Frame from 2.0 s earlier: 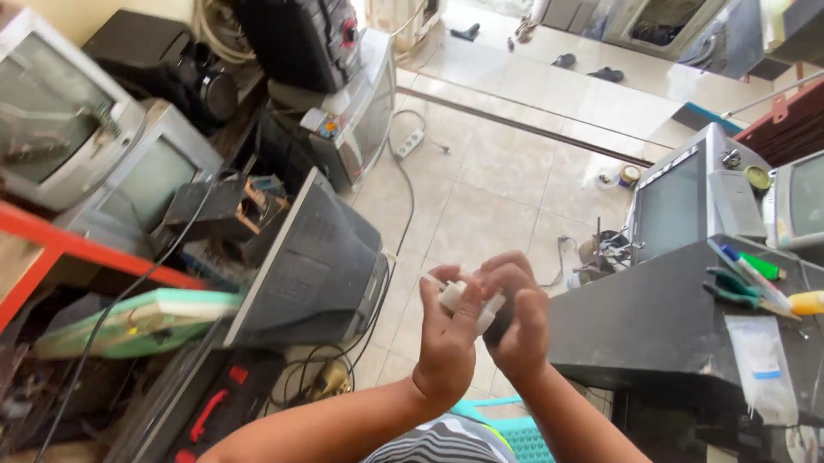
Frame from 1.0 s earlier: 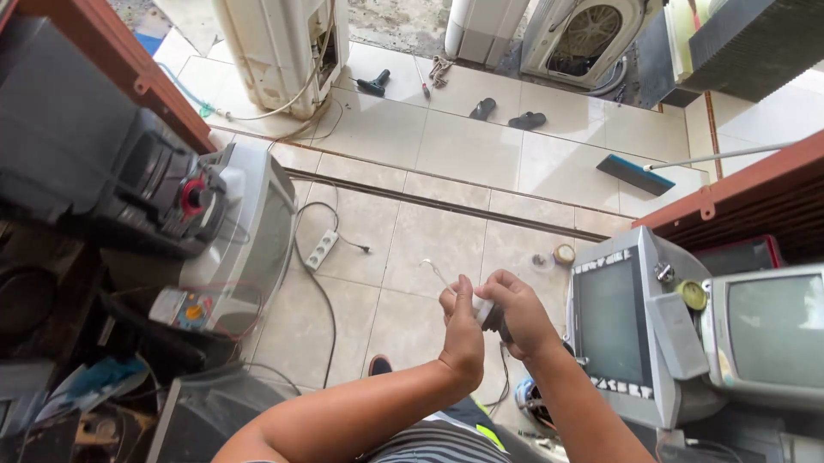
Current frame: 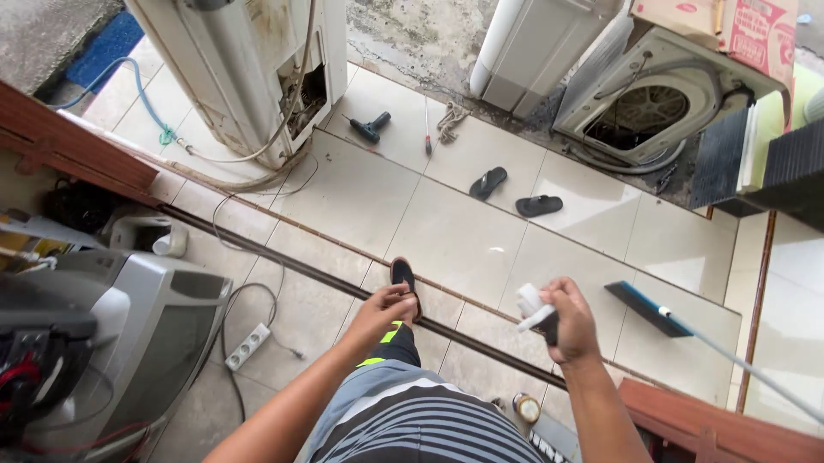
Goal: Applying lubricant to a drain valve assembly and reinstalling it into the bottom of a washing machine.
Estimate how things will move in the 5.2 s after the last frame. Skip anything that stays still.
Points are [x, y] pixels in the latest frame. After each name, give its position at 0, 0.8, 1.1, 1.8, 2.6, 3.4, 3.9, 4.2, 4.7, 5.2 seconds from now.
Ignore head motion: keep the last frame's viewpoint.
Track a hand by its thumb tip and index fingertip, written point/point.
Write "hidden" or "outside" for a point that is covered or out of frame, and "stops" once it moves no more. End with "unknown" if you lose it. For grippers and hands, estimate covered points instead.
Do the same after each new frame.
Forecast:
white drain valve assembly with black rubber bellows: [538, 313] [561, 123] [543, 61] outside [340, 103] [343, 127] [351, 119] [352, 111] [353, 107] [347, 116]
left hand: [414, 300]/[405, 287] [335, 147]/[334, 153] [350, 203]/[343, 203] [413, 80]/[411, 88] [373, 232]/[378, 247] [369, 233]/[372, 247] [344, 156]/[336, 156] [349, 114]/[340, 113] [347, 109]/[344, 109] [334, 121]/[340, 125]
right hand: [543, 293]/[550, 288] [569, 110]/[577, 113] [545, 48]/[552, 49] outside [335, 108]/[338, 99] [338, 123]/[340, 122] [348, 112]/[346, 113] [349, 105]/[344, 106] [350, 101]/[344, 104] [343, 114]/[331, 110]

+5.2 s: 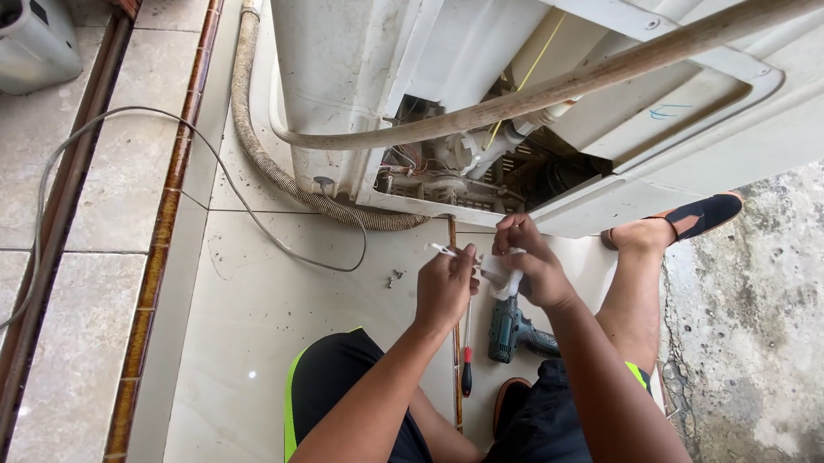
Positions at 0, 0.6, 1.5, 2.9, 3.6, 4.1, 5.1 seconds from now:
white drain valve assembly with black rubber bellows: [505, 275] [514, 234] [476, 230] [481, 229] [470, 215] [467, 217] [454, 203]
left hand: [472, 251]/[473, 265] [495, 230]/[491, 218] [458, 215]/[449, 234] [467, 217]/[469, 212] [424, 195]/[436, 197] [446, 203]/[434, 230] [436, 195]/[431, 203]
right hand: [506, 262]/[499, 226] [519, 221]/[501, 186] [470, 225]/[464, 188] [490, 198]/[472, 172] [485, 167]/[461, 196] [468, 176]/[457, 199] [488, 149]/[467, 137]

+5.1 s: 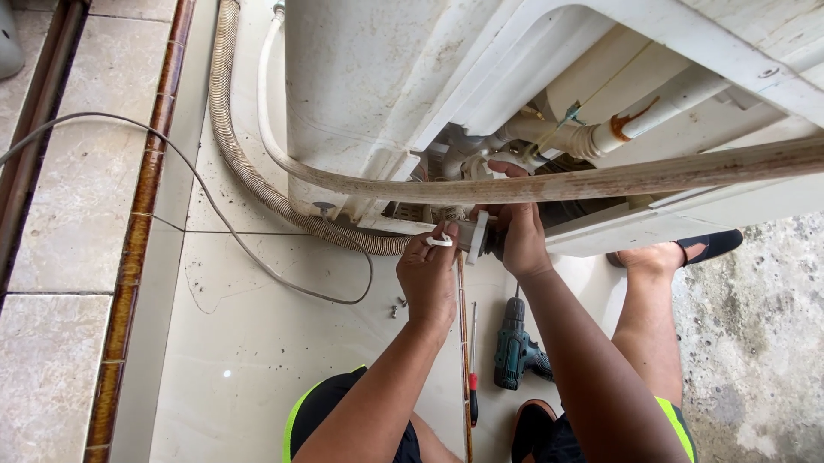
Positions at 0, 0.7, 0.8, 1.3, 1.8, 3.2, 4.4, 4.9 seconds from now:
white drain valve assembly with black rubber bellows: [476, 237] [461, 230] [453, 227] [472, 230] [504, 240] [474, 236] [437, 204] [443, 188]
left hand: [454, 225]/[447, 233] [439, 208]/[430, 223] [431, 205]/[424, 221] [446, 216]/[446, 225] [490, 240]/[494, 232] [455, 242]/[454, 227] [428, 190]/[408, 178] [435, 180]/[426, 171]
right hand: [523, 183]/[492, 163] [512, 191]/[493, 205] [505, 189]/[489, 190] [456, 258]/[473, 213] [501, 268]/[505, 221] [480, 276]/[475, 194] [501, 317]/[510, 290] [504, 318]/[514, 290]

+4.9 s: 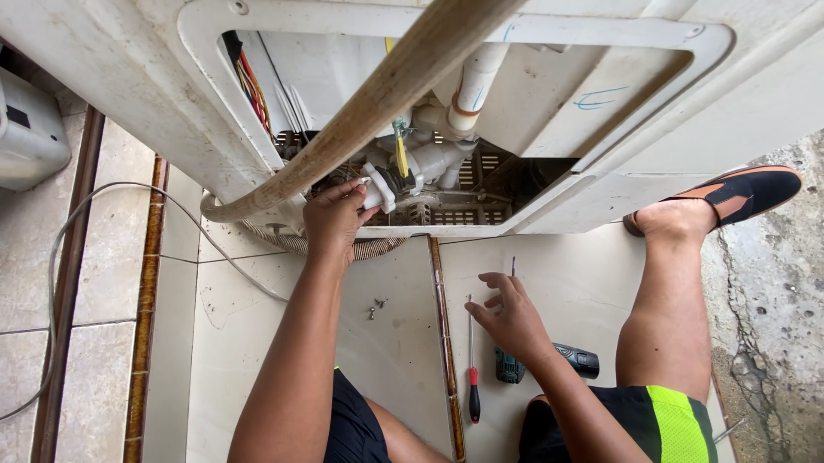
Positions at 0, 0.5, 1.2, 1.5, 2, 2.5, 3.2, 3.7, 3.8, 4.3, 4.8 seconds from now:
white drain valve assembly with black rubber bellows: [379, 189] [401, 183] [411, 166] [410, 165] [412, 166] [415, 163] [418, 170] [418, 168] [419, 168] [414, 166] [411, 171]
left hand: [364, 184]/[361, 176] [384, 165]/[374, 159] [398, 168]/[390, 158] [392, 166]/[390, 156] [393, 164]/[391, 155] [400, 165]/[400, 157] [400, 163]/[400, 156] [399, 162]/[398, 156] [400, 160]/[400, 153] [396, 171]/[386, 161] [390, 166]/[403, 163]
right hand: [472, 308]/[482, 278] [472, 304]/[482, 275] [396, 177]/[433, 140] [402, 192]/[428, 136] [407, 193]/[423, 138] [411, 174]/[422, 140] [411, 193]/[429, 139] [416, 185]/[430, 135] [411, 194]/[419, 137] [438, 172]/[430, 146] [400, 152]/[432, 141]

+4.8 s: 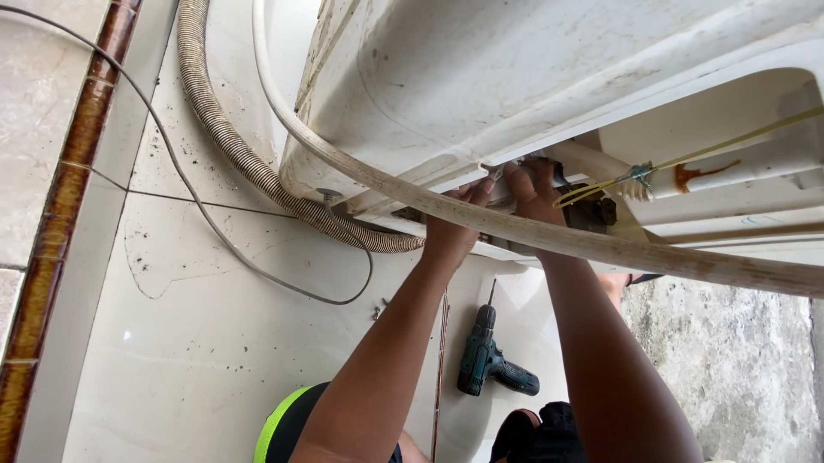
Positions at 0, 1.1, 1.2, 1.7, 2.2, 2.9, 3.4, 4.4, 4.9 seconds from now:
white drain valve assembly with black rubber bellows: [497, 189] hidden hidden hidden [517, 179] [520, 184] [511, 211] stops
thin grey power cord: [103, 54] [103, 54] [103, 54] [103, 54] [103, 54] [103, 54] [126, 78] outside [24, 129]
left hand: [500, 182]/[499, 179] [494, 196]/[503, 188] [500, 199]/[509, 191] [506, 201]/[517, 193] [486, 204]/[484, 180] [499, 206]/[484, 218] [260, 277]/[265, 294] outside [250, 219]/[248, 237]
right hand: [501, 168]/[519, 165] [547, 203]/[552, 192] [542, 206]/[548, 194] [518, 189]/[533, 167] [533, 195]/[546, 167] [495, 343]/[496, 323] [374, 321]/[378, 287] [342, 356]/[327, 359] [427, 350]/[412, 349]

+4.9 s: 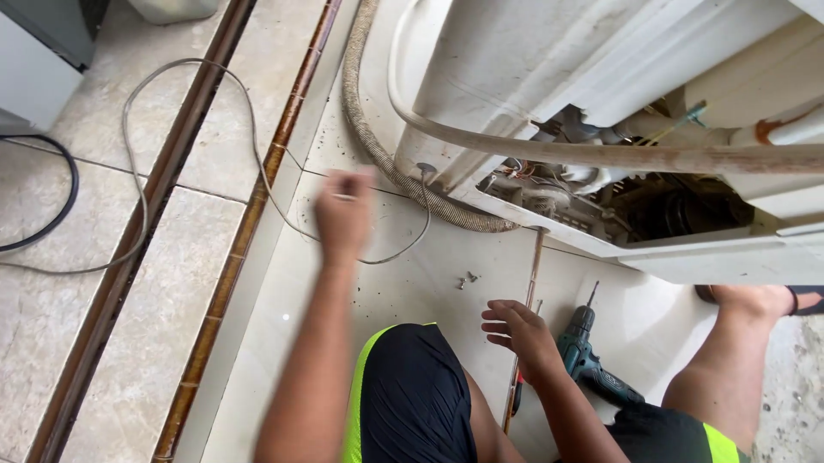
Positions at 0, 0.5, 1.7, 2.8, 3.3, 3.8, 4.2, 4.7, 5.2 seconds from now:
white drain valve assembly with black rubber bellows: [586, 176] [596, 154] [580, 141] [595, 158] [591, 163] [593, 158] [593, 161] [596, 154] [607, 145]
left hand: [366, 172]/[365, 187] [581, 159]/[572, 172] [555, 155]/[552, 185] [558, 155]/[545, 159] [549, 153]/[544, 164] [556, 151]/[550, 156] [558, 149]/[553, 154] [560, 158]/[559, 163] [611, 164]/[601, 135]
right hand: [497, 304]/[486, 307] [546, 285]/[538, 283] [563, 189]/[564, 184] [539, 178]/[547, 153] [540, 185]/[549, 159] [545, 176]/[551, 152] [545, 180]/[546, 159] [554, 179]/[552, 161] [595, 168]/[584, 154]

